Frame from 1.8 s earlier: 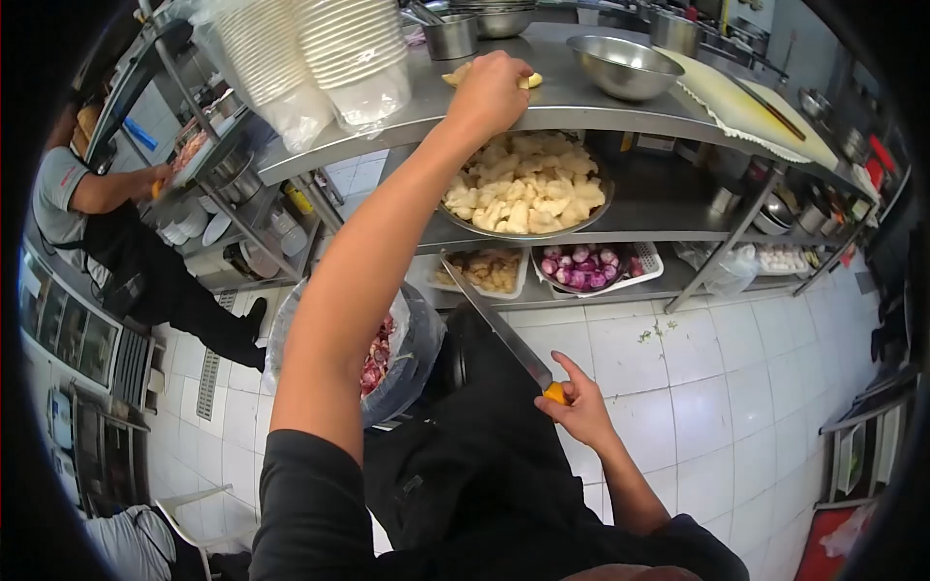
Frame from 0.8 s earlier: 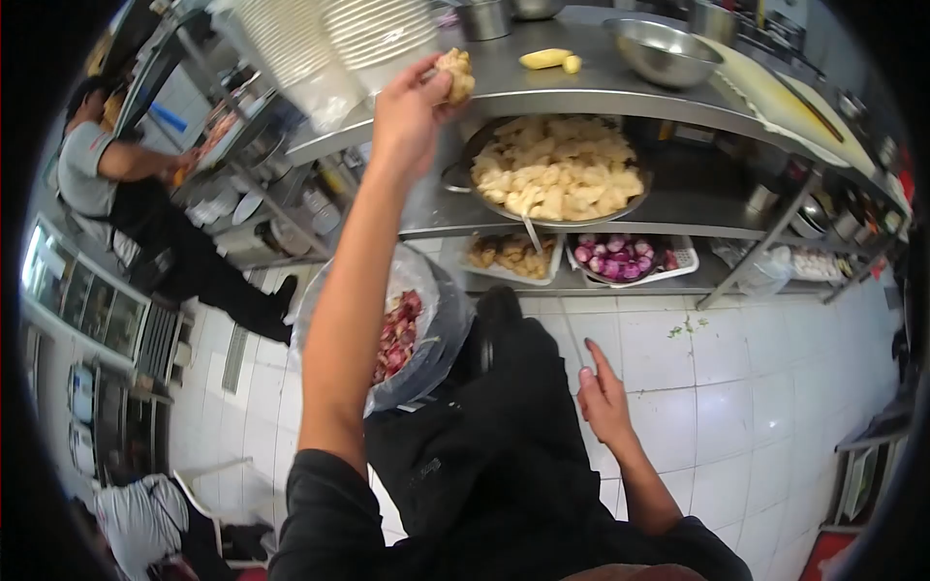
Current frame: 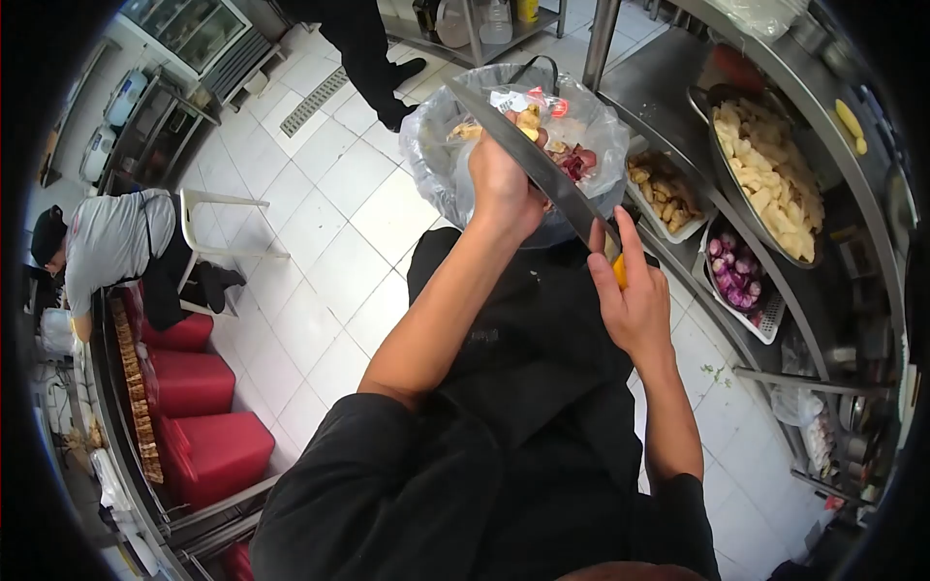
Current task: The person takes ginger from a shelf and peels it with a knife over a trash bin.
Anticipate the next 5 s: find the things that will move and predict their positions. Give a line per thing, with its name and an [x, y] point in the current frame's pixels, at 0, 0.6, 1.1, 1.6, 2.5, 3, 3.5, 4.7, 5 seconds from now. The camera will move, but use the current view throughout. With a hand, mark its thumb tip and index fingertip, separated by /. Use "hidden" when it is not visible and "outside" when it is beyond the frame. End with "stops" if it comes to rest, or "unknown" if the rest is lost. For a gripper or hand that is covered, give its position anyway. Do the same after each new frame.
large knife with yellow handle: [559, 192] [535, 180] [500, 146] [473, 170] [472, 157] [515, 126] [460, 155] [483, 139] [477, 139]
piece of ginger root: [529, 128] [506, 154] [484, 165] hidden hidden [491, 171] [487, 188] [492, 170] [493, 178]
left hand: [504, 112]/[525, 115] [479, 131]/[498, 130] [470, 150]/[487, 156] [476, 151]/[489, 148] [481, 151]/[496, 154] [471, 146]/[489, 150] [481, 158]/[493, 154] [503, 162]/[507, 153] [517, 185]/[507, 163]
right hand: [594, 256]/[622, 210] [574, 240]/[596, 191] [539, 195]/[557, 160] [517, 220]/[537, 175] [513, 206]/[533, 162] [540, 162]/[549, 153] [503, 200]/[525, 156] [530, 198]/[545, 159] [526, 199]/[552, 158]

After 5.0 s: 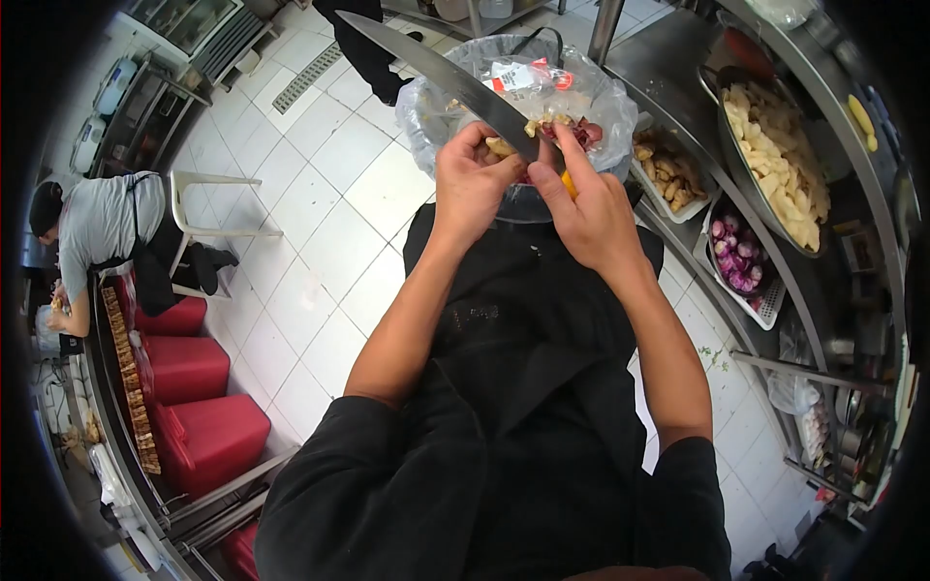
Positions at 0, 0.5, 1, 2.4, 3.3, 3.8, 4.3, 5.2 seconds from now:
large knife with yellow handle: [482, 105] [476, 107] [468, 108] [456, 119] [525, 100] [468, 125] [460, 132] [456, 138]
piece of ginger root: [498, 147] hidden hidden hidden [504, 138] [514, 135] stops
left hand: [524, 155]/[513, 132] [495, 126]/[505, 111] [508, 141]/[518, 112] [496, 134]/[494, 120] [488, 140]/[512, 129] [500, 147]/[514, 126] [503, 161]/[503, 129] [503, 157]/[504, 132]
right hand: [535, 169]/[561, 128] [527, 171]/[556, 127] [522, 173]/[559, 124] [512, 169]/[537, 120] [561, 141]/[579, 121] [518, 174]/[545, 132] [512, 185]/[543, 133] [513, 193]/[545, 134]

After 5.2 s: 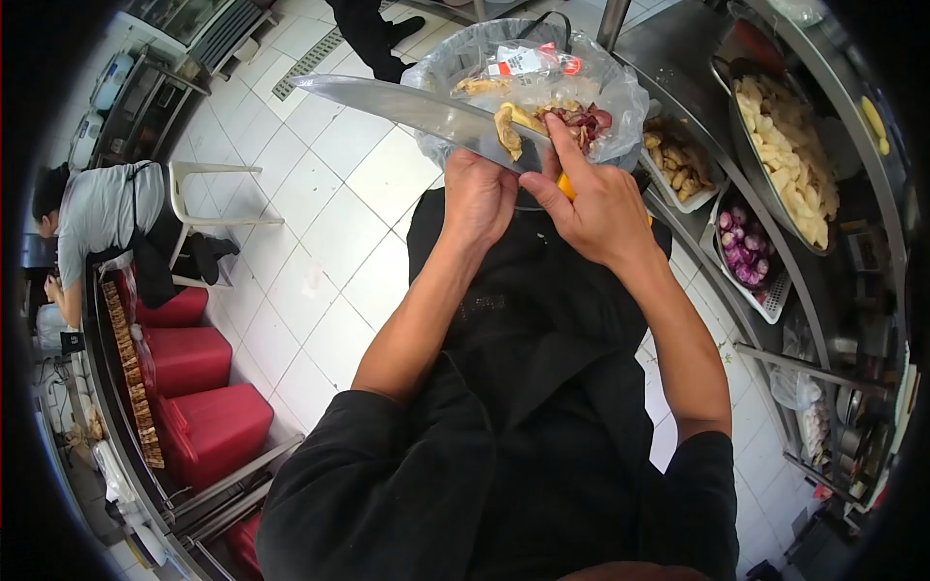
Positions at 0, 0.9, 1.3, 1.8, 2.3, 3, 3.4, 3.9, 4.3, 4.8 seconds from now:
large knife with yellow handle: [462, 123] [461, 116] [462, 114] [494, 87] [463, 104] [481, 92] [526, 83] [542, 75] [488, 85] [478, 87]
piece of ginger root: [526, 121] [527, 110] [528, 111] [521, 134] [519, 131] [517, 127] [526, 127] [515, 120] [505, 124] [503, 132]
right hand: [523, 182]/[555, 120] [531, 176]/[556, 120] [527, 171]/[554, 116] [545, 137]/[560, 106] [525, 160]/[550, 115] [530, 135]/[539, 115] [545, 108]/[533, 126] [558, 93]/[543, 99] [533, 139]/[542, 112] [530, 146]/[530, 111]

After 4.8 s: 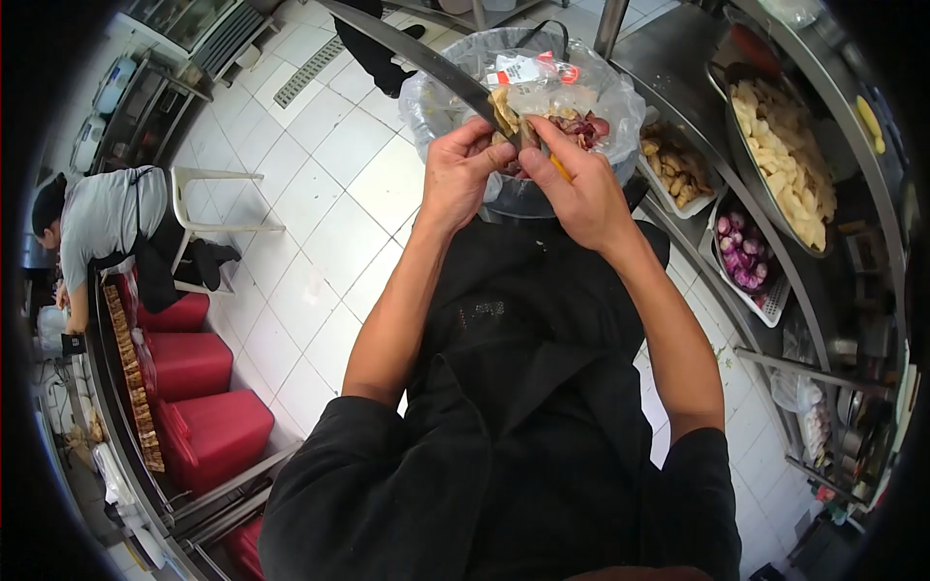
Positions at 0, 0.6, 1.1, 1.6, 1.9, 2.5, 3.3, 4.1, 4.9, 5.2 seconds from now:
large knife with yellow handle: [477, 97] [469, 102] [463, 115] [474, 102] [467, 109] [470, 103] [455, 134] [483, 110] [473, 130] [488, 112]
piece of ginger root: [501, 141] hidden hidden hidden hidden hidden [522, 119] hidden [538, 127] [537, 127]
left hand: [509, 147]/[511, 117] [499, 135]/[513, 115] [514, 155]/[522, 127] [518, 157]/[518, 126] [512, 155]/[512, 122] [515, 158]/[517, 126] [481, 115]/[515, 104] [512, 150]/[527, 122] [516, 132]/[536, 112] [519, 151]/[539, 126]
right hand: [528, 155]/[528, 120] [523, 161]/[539, 113] [521, 174]/[542, 115] [520, 169]/[534, 123] [518, 169]/[533, 123] [517, 168]/[530, 121] [521, 188]/[546, 119] [532, 174]/[554, 117] [534, 187]/[561, 117] [541, 176]/[560, 117]

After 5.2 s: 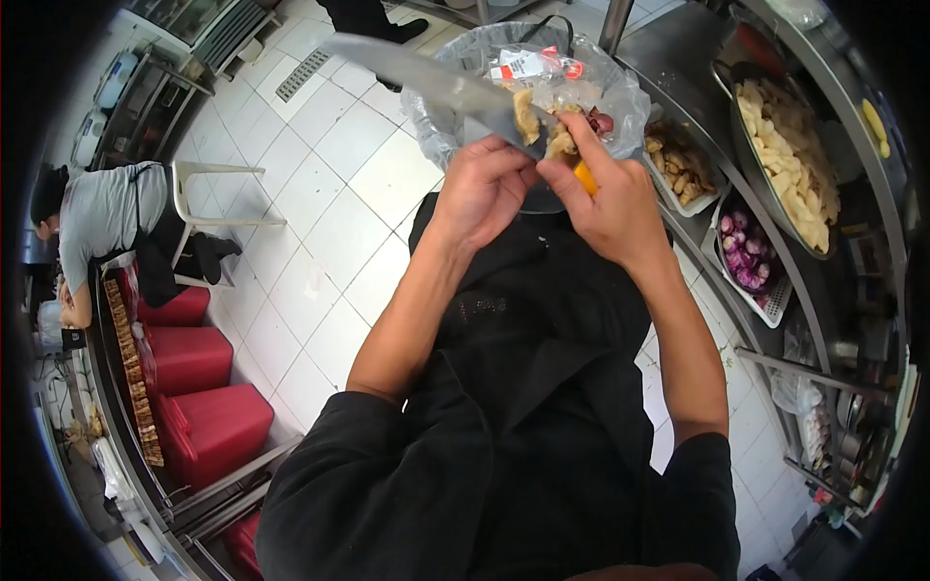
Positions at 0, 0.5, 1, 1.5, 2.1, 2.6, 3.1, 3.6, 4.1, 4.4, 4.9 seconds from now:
large knife with yellow handle: [491, 106] [477, 120] [474, 119] [483, 119] [483, 112] [482, 109] [529, 79] [481, 107] [487, 92] [534, 85] [476, 103]
piece of ginger root: [540, 122] [538, 121] [539, 120] [546, 122] [543, 118] [543, 117] [520, 129] [528, 121] [521, 130] [517, 135] [513, 132]
left hand: [523, 146]/[543, 121] [521, 143]/[532, 107] [519, 126]/[534, 102] [527, 138]/[536, 108] [528, 144]/[535, 110] [529, 141]/[535, 116] [507, 125]/[519, 106] [510, 137]/[522, 117] [522, 139]/[530, 120] [512, 134]/[518, 110] [524, 137]/[522, 122]
right hand: [544, 171]/[564, 112] [542, 178]/[560, 116] [542, 181]/[560, 117] [545, 177]/[563, 114] [542, 171]/[561, 109] [538, 166]/[555, 112] [554, 115]/[563, 93] [526, 153]/[546, 111] [525, 145]/[543, 105] [552, 124]/[558, 117] [525, 156]/[544, 115]

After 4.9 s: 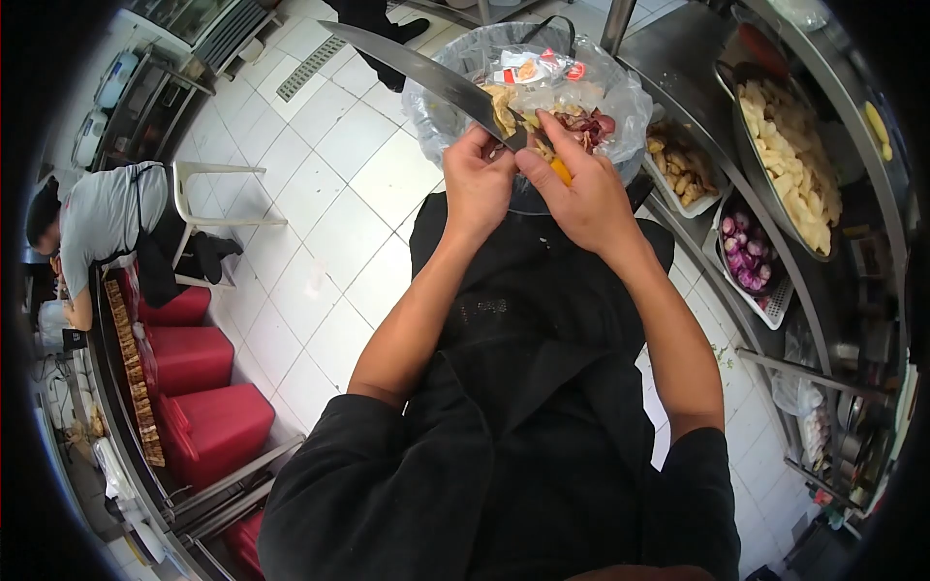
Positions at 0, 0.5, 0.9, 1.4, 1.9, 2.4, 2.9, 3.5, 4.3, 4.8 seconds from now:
large knife with yellow handle: [477, 105] [543, 89] [470, 120] [461, 126] [464, 124] [470, 128] [470, 122] [481, 105] [496, 89] [507, 83]
piece of ginger root: [515, 133] [511, 130] [516, 123] [520, 122] [526, 123] [534, 123] [534, 122] hidden hidden [521, 131]
left hand: [526, 139]/[524, 124] [502, 128]/[508, 108] [504, 136]/[515, 112] [506, 141]/[514, 115] [514, 136]/[529, 113] [516, 133]/[524, 111] [516, 135]/[529, 111] [518, 147]/[536, 132] [522, 146]/[535, 130] [520, 139]/[523, 115]
right hand: [526, 159]/[545, 117] [561, 124]/[566, 119] [521, 173]/[545, 119] [514, 179]/[544, 117] [519, 176]/[548, 117] [529, 181]/[554, 118] [529, 177]/[551, 116] [532, 159]/[551, 108] [536, 138]/[544, 104] [544, 129]/[555, 106]

